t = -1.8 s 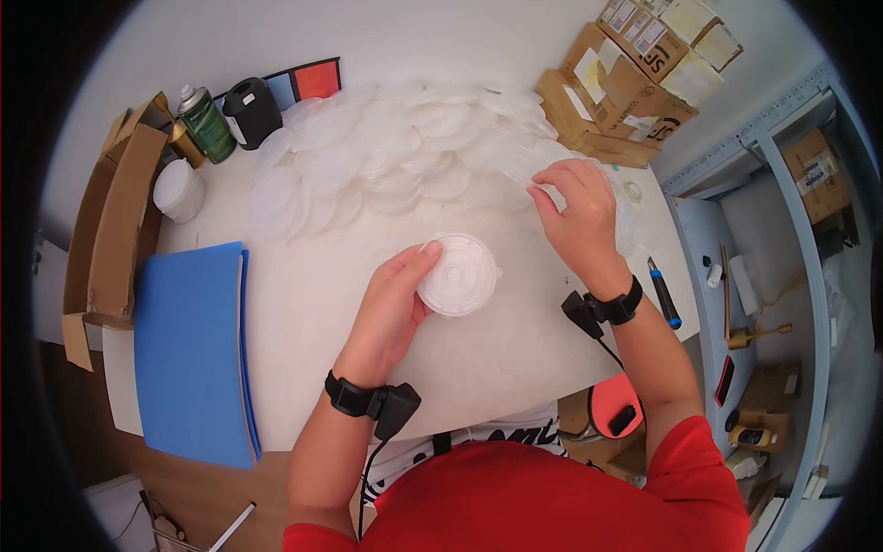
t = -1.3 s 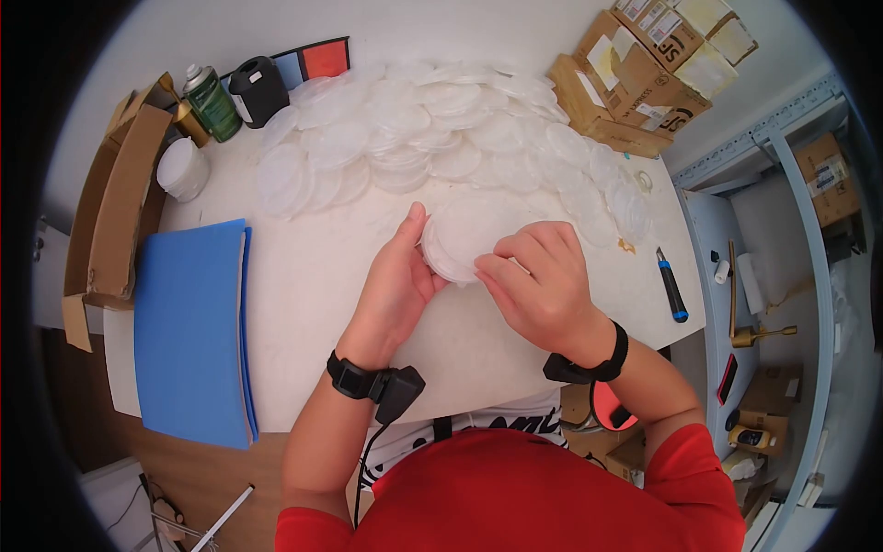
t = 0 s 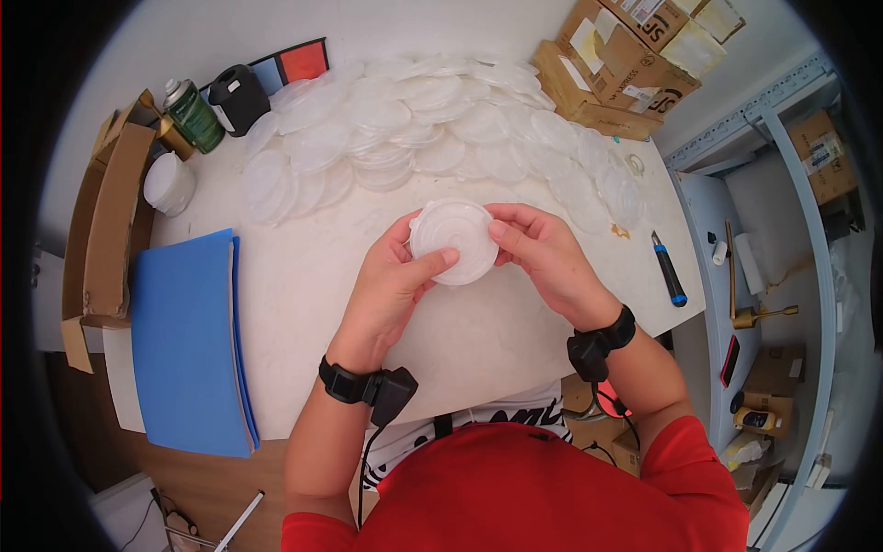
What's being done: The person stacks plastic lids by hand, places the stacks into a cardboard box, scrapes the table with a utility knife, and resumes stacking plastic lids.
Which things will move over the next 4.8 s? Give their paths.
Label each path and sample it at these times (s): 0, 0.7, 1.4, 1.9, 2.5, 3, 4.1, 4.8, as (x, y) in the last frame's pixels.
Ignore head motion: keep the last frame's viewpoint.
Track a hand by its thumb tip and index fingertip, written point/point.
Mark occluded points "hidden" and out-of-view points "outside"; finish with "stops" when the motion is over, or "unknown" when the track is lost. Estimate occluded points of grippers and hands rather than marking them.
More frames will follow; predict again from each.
short stack of translucent plastic lids: (454, 241) (468, 249) (373, 190) (183, 207) (184, 170) (175, 182) (144, 158) (161, 149)
left hand: (455, 249)/(445, 212) (467, 268)/(455, 214) (369, 196)/(369, 173) (175, 208)/(181, 197) (175, 171)/(180, 177) (164, 186)/(172, 187) (134, 160)/(144, 160) (130, 177)/(141, 185)
right hand: (494, 223)/(478, 212) (501, 216)/(488, 205) (629, 402)/(594, 326) (673, 421)/(535, 268) (739, 396)/(619, 251) (309, 231)/(330, 258) (147, 142)/(174, 152) (168, 127)/(174, 135)

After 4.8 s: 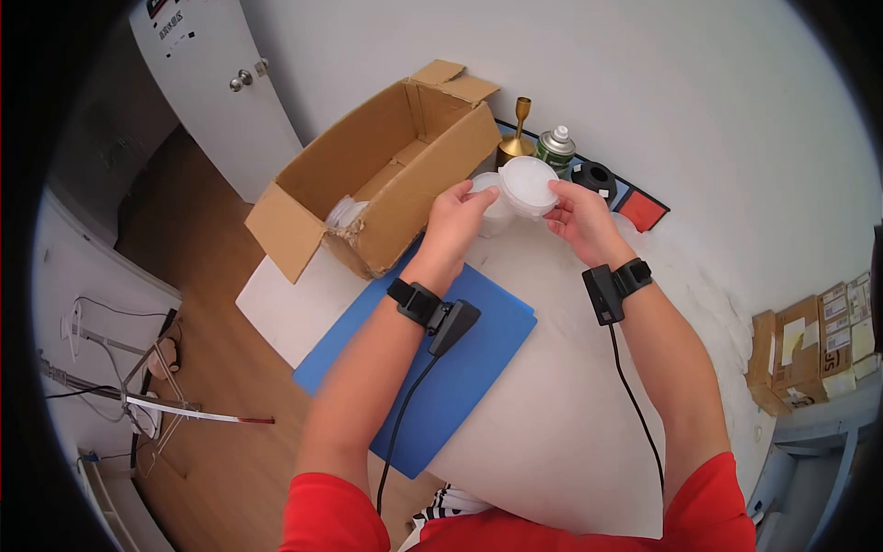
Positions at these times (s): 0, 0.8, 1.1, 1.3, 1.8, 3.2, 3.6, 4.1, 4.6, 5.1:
short stack of translucent plastic lids: (528, 186) (529, 231) stops
open cardboard box: (379, 168) (379, 168) (379, 168) (389, 169) (379, 160) (366, 163) (364, 165) (358, 168) (355, 170) (366, 178)
translucent plastic lid: (341, 213) (341, 213) (341, 213) (341, 213) (341, 213) (316, 225) (313, 188) (316, 220) (339, 240) (336, 241)
left hand: (496, 185)/(475, 183) (504, 204)/(491, 194) (331, 141)/(333, 135) (292, 183)/(263, 177) (330, 218)/(297, 194) (322, 253)/(275, 234) (313, 250)/(279, 233) (298, 250)/(290, 232) (296, 253)/(289, 235) (298, 238)/(303, 231)
right hand: (553, 181)/(544, 187) (546, 224)/(553, 233) (538, 203)/(549, 212) (446, 148)/(463, 172) (418, 163)/(423, 177) (308, 203)/(332, 212) (328, 180)/(332, 185) (330, 223)/(327, 217) (324, 246)/(326, 204) (325, 242)/(333, 210)

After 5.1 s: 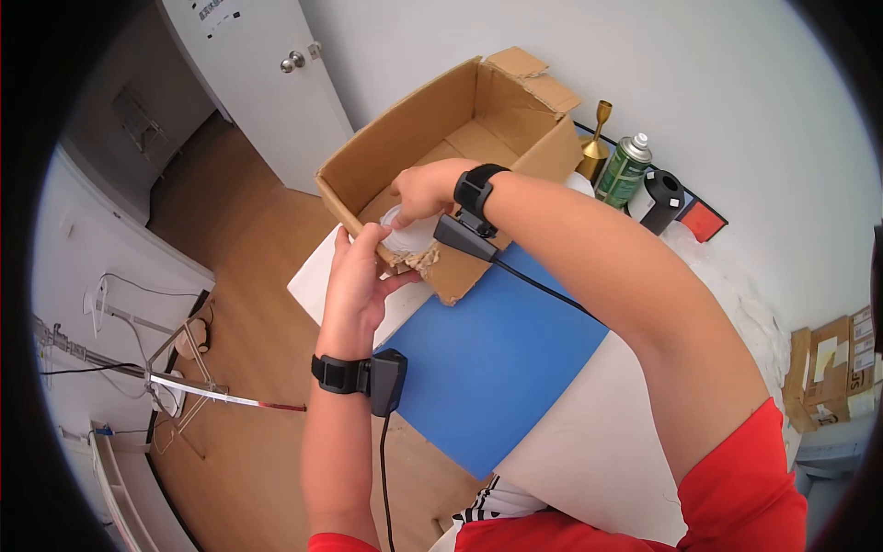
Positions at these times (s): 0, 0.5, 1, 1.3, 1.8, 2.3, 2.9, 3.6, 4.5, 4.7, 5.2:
open cardboard box: (448, 166) (462, 156) (477, 145) (494, 151) (501, 164) (526, 201) stops
blue and black utility knife: hidden hidden (746, 525) (746, 525) (746, 525) (746, 525) (746, 525) (751, 520) (740, 533) (718, 524) (728, 500)
left hand: (382, 221)/(383, 215) (383, 189)/(385, 199) (391, 183)/(393, 191) (390, 186)/(392, 197) (381, 182)/(372, 197) (488, 359)/(464, 322) (615, 386)/(612, 404) (603, 383)/(596, 398) (619, 402)/(619, 416) (610, 395)/(610, 407) (606, 394)/(607, 405)
right hand: (402, 229)/(406, 196) (577, 298)/(576, 287) (685, 439)/(686, 429) (681, 449)/(679, 437) (689, 469)/(688, 456) (739, 453)/(730, 455) (751, 512)/(749, 508) (748, 526)/(758, 522) (750, 530)/(752, 518) (727, 514)/(724, 507) (727, 503)/(731, 491)

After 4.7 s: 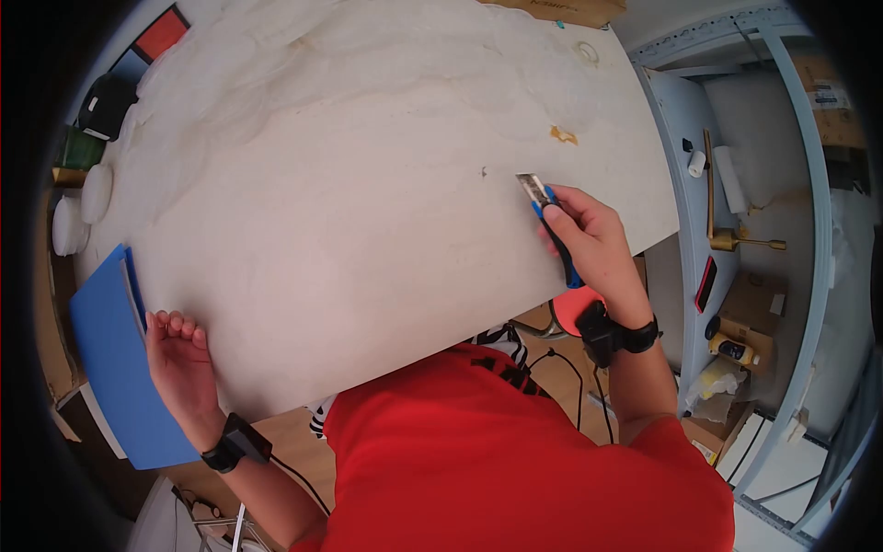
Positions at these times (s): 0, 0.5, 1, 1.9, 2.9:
blue and black utility knife: (552, 228) (527, 186) (525, 224) (537, 214) (503, 212)
left hand: (149, 317)/(163, 320) (153, 315)/(167, 317) (155, 312)/(166, 313) (161, 259)/(172, 269) (158, 265)/(170, 271)
right hand: (548, 208)/(536, 197) (526, 193)/(519, 169) (546, 235)/(506, 184) (547, 223)/(530, 183) (526, 240)/(503, 186)

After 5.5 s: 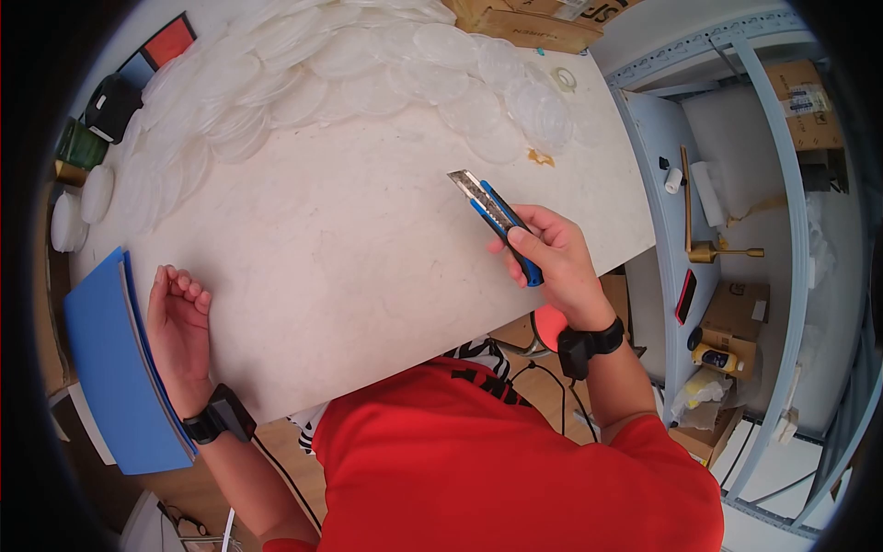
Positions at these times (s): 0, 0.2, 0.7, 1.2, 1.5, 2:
blue and black utility knife: (498, 225) (527, 224) (519, 214) stops
right hand: (513, 228)/(497, 213) (533, 222)/(526, 217) (527, 221)/(527, 211) (525, 218)/(524, 205) stops

